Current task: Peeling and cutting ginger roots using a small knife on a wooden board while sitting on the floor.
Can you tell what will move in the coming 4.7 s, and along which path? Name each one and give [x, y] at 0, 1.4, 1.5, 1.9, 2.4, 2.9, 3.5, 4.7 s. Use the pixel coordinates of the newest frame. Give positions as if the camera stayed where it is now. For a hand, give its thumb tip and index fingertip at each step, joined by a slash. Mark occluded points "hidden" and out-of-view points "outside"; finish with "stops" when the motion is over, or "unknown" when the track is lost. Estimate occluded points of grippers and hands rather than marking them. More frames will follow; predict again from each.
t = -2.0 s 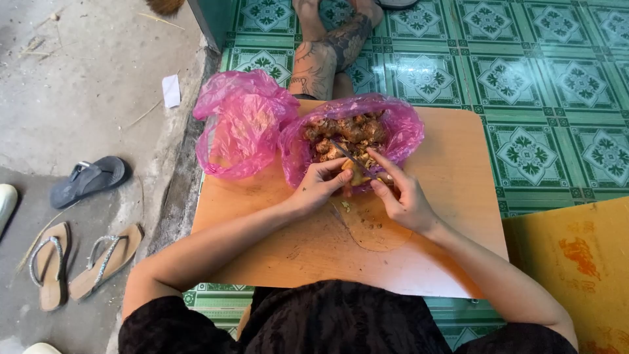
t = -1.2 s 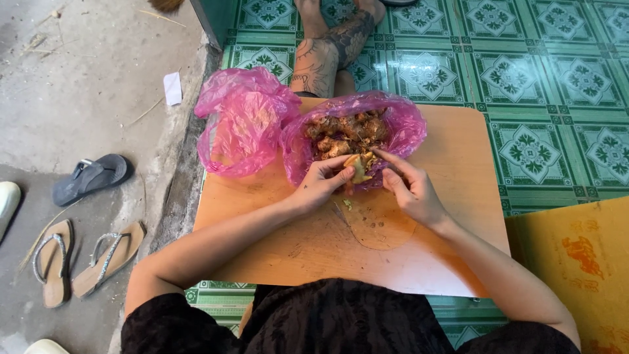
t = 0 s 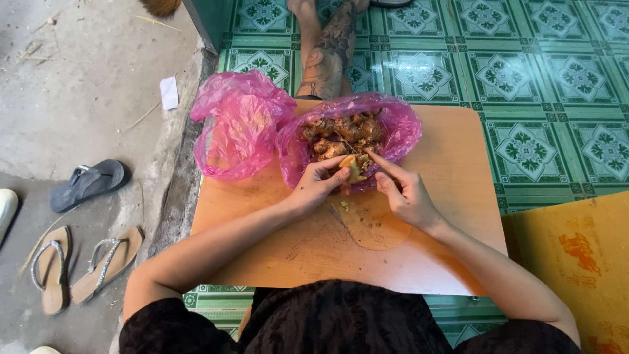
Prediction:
left hand: [353, 167]/[358, 152] [350, 163]/[357, 159] [350, 163]/[358, 159] [351, 163]/[355, 157] [350, 162]/[356, 158] [348, 158]/[353, 151] stops
right hand: [378, 176]/[366, 155] [378, 169]/[370, 144] [379, 169]/[370, 143] [378, 168]/[370, 142] [376, 168]/[375, 136] [375, 174]/[368, 143] [379, 172]/[365, 149] [378, 173]/[367, 153]

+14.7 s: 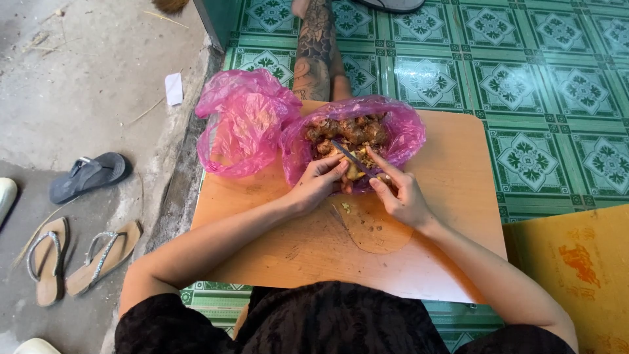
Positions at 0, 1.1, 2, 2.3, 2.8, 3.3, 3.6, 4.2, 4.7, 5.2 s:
small knife with yellow handle: [365, 170] [362, 171] [365, 165] [367, 162] [385, 152] [366, 170] [366, 169] [367, 168] [386, 159] [387, 158]
left hand: [347, 160]/[352, 150] [348, 165]/[353, 151] [349, 164]/[358, 152] [350, 166]/[359, 151] [349, 162]/[355, 151] [351, 168]/[357, 153] [352, 167]/[359, 151] [354, 170]/[362, 151] [353, 167]/[361, 150] [357, 171]/[361, 153]
right hand: [374, 179]/[365, 152] [370, 183]/[357, 163] [375, 181]/[365, 161] [375, 175]/[363, 153] [390, 167]/[383, 146] [374, 182]/[362, 154] [372, 179]/[358, 156] [376, 179]/[361, 155] [390, 168]/[380, 143] [390, 165]/[382, 140]

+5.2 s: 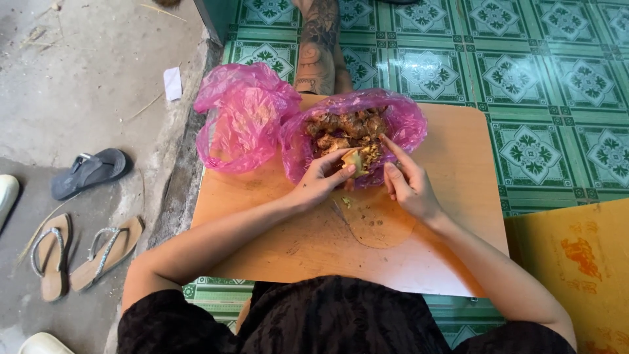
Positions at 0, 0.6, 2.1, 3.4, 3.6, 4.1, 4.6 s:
left hand: [356, 168]/[360, 150] [355, 170]/[355, 147] [355, 163]/[360, 150] [352, 161]/[348, 143] [356, 164]/[350, 146] stops
right hand: [389, 162]/[381, 136] [384, 167]/[379, 136] [388, 165]/[389, 130] [396, 141]/[396, 136] [399, 135]/[401, 141] [411, 142]/[413, 139] [422, 132]/[419, 120]

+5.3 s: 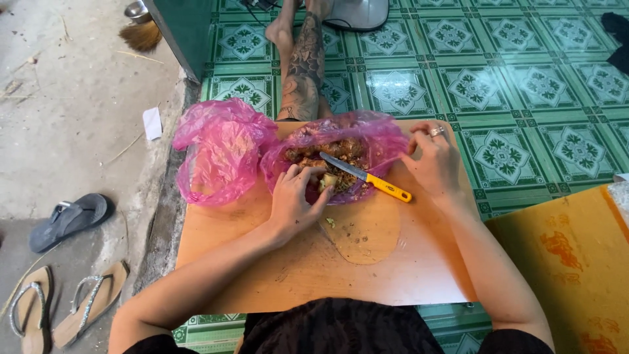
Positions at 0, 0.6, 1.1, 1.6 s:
left hand: [331, 186]/[324, 170] [329, 186]/[329, 174] [294, 114]/[340, 118] [279, 120]/[333, 117]
right hand: [399, 153]/[412, 149] [395, 154]/[407, 125] [369, 142]/[393, 83] [327, 151]/[343, 98]

